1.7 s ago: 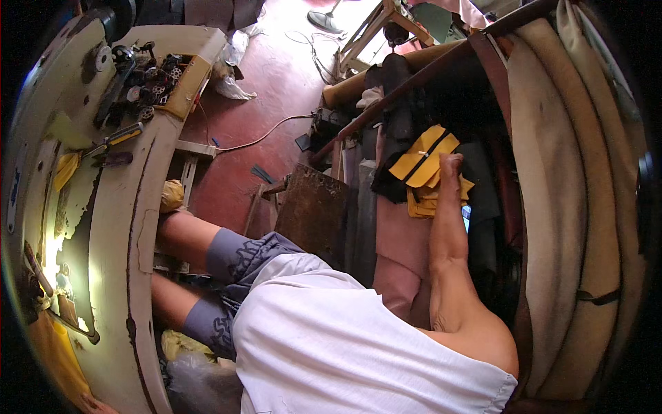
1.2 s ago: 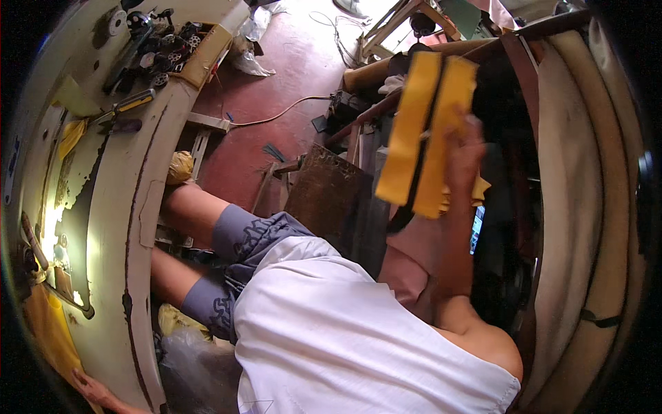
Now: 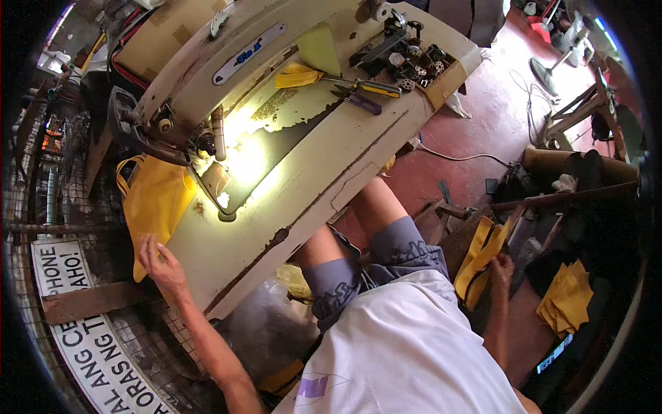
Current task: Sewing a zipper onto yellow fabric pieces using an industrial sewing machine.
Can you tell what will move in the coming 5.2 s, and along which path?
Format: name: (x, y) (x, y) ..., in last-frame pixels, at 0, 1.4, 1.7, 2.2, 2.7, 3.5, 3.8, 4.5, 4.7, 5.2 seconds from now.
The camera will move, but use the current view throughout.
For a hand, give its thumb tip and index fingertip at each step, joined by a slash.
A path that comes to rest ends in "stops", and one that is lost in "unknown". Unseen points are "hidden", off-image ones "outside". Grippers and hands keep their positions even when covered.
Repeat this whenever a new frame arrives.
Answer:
yellow fabric panel with black zipper: (484, 259) (214, 254) (205, 257) stops
yellow fabric panel with black zipper: (479, 265) (447, 272) stops
small yellow fabric tab: (295, 78) (291, 79) (287, 186) (284, 187) (280, 177) (285, 180) (285, 179) (284, 178) (291, 171) (298, 173)
left hand: (158, 244)/(152, 235) (231, 252)/(214, 235) (255, 224)/(240, 212) (286, 208)/(278, 189) (294, 205)/(288, 199) (294, 207)/(288, 201) (292, 205)/(285, 203) (291, 201)/(282, 196) (289, 198)/(282, 195) (290, 217)/(285, 193)
right hand: (490, 252)/(497, 247) (304, 86)/(302, 82) (318, 200)/(298, 182) (307, 186)/(288, 176) (321, 212)/(297, 193) (310, 201)/(309, 193) (303, 194)/(309, 186) (318, 224)/(291, 199) (321, 217)/(292, 195) (324, 212)/(296, 194)

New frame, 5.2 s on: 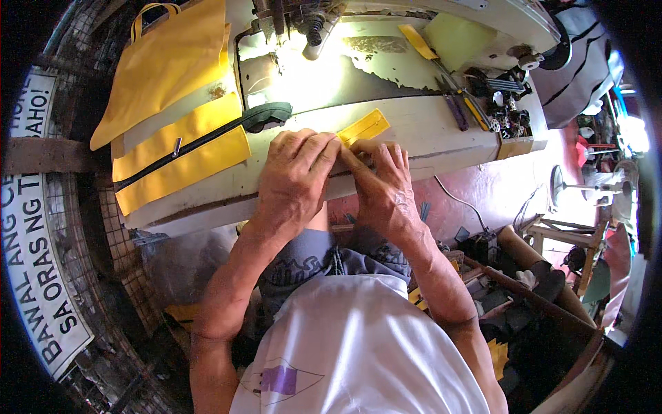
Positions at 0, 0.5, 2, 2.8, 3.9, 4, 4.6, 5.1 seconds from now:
yellow fabric panel with black zipper: (184, 150) (184, 150) (184, 150) (184, 150) (184, 150) (184, 150) (192, 164) (195, 155)
small yellow fabric tab: (363, 128) (362, 130) (350, 135) (350, 133) (344, 133) (345, 135) (325, 135) (324, 135)
left hand: (325, 168)/(337, 140) (335, 177)/(334, 148) (326, 167)/(337, 147) (335, 153)/(327, 148) (350, 182)/(349, 152) (322, 168)/(328, 138) (290, 139)/(294, 124) (294, 139)/(298, 129)
right hand: (360, 183)/(347, 148) (354, 186)/(352, 155) (362, 179)/(362, 159) (362, 157)/(372, 156) (354, 192)/(358, 152) (355, 192)/(358, 153) (352, 170)/(346, 144) (354, 177)/(342, 141)

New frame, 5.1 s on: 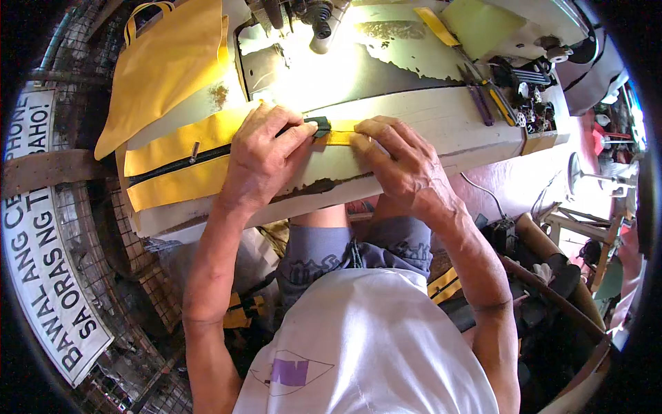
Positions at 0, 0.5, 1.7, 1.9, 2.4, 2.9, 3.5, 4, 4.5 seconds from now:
small yellow fabric tab: (339, 134) (344, 133) (344, 136) (345, 135) (345, 131) (344, 132) (345, 136) (350, 134) (353, 134)
left hand: (307, 138)/(311, 128) (310, 142)/(313, 132) (307, 164)/(320, 139) (307, 164)/(319, 141) (275, 158)/(307, 133) (289, 157)/(315, 134) (297, 172)/(321, 138) (299, 172)/(319, 138) (305, 171)/(320, 140)
right hand: (373, 177)/(360, 140) (369, 182)/(337, 143) (367, 180)/(333, 151) (367, 178)/(334, 147) (371, 171)/(340, 134) (371, 172)/(341, 136) (371, 176)/(350, 132) (381, 157)/(370, 130) (373, 141)/(376, 122)

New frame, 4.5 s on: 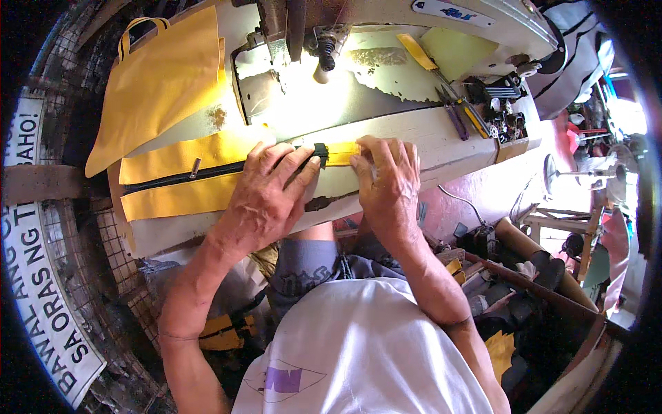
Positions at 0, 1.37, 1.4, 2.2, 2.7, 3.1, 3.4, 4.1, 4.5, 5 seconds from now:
yellow fabric panel with black zipper: (201, 174) (214, 190) (214, 191) (215, 192) (216, 190) stops
small yellow fabric tab: (342, 154) (354, 148) (351, 147) (341, 153) (339, 151) (337, 151) (327, 154) stops
left hand: (301, 191)/(314, 161) (337, 211)/(335, 162) (338, 211)/(335, 162) (335, 212)/(329, 168) (337, 210)/(328, 167) (331, 210)/(327, 166) (318, 194)/(319, 161) (299, 187)/(325, 159) stops
right hand: (361, 160)/(364, 143) (367, 150)/(373, 143) (366, 151)/(371, 142) (354, 187)/(339, 153) (357, 193)/(340, 157) (354, 193)/(335, 157) (362, 187)/(334, 150) (358, 189)/(337, 152) (362, 196)/(334, 150) (369, 202)/(336, 154)

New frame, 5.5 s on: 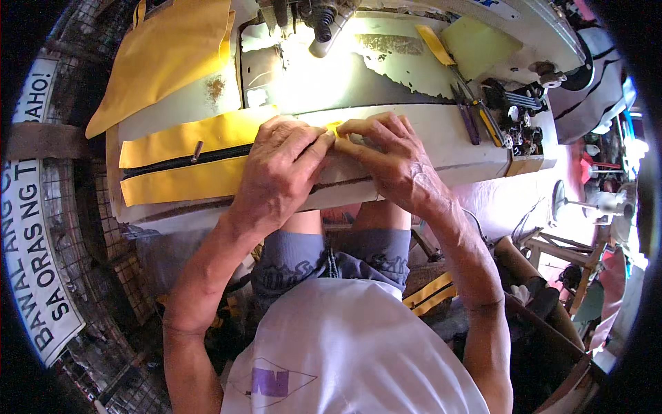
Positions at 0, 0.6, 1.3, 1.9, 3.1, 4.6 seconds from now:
yellow fabric panel with black zipper: (204, 157) (201, 157) (173, 118) (170, 108) (170, 111) (174, 113)
small yellow fabric tab: (334, 131) (333, 136) (292, 83) (287, 71) (288, 72) (284, 59)
black sewing machine handwheel: (579, 70) (579, 70) (579, 70) (579, 70) (579, 70) (582, 56)
left hand: (318, 162)/(329, 136) (318, 157)/(323, 141) (274, 106)/(283, 90) (272, 95)/(280, 75) (274, 98)/(283, 82) (275, 88)/(284, 66)
right hand: (365, 190)/(346, 140) (364, 205)/(347, 139) (302, 136)/(298, 94) (293, 124)/(297, 81) (313, 88)/(322, 81) (565, 26)/(565, 20)

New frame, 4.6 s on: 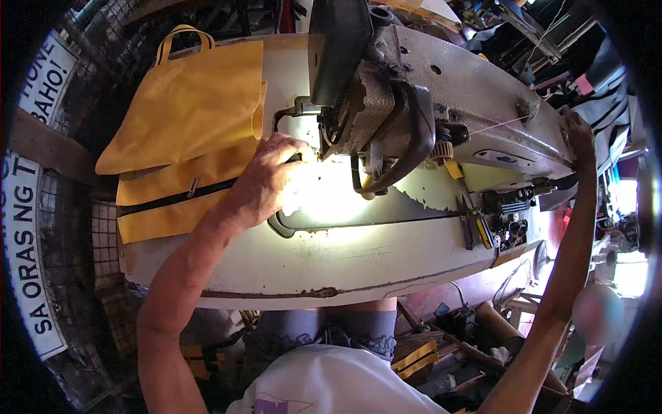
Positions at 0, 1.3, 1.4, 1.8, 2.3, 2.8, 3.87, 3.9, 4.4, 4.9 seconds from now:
yellow fabric panel with black zipper: (200, 191) (215, 262) (234, 270) (263, 269) (300, 270) (304, 263) (305, 260) stops
small yellow fabric tab: (314, 159) (309, 165) (310, 168) (312, 168) (319, 177) (320, 176) (321, 170) (320, 170) stops
black sewing machine handwheel: (574, 145) (574, 166) (574, 166) (574, 166) (574, 166) (574, 166) (574, 166) (574, 166) (570, 151) (573, 152)
right hand: (563, 114)/(564, 106) (493, 207)/(502, 194) (401, 232)/(400, 218) (304, 255)/(305, 229) (328, 236)/(330, 206) (339, 208)/(333, 187) (465, 217)/(467, 198) (499, 212)/(501, 192) (564, 109)/(561, 103) (561, 123)/(562, 104)

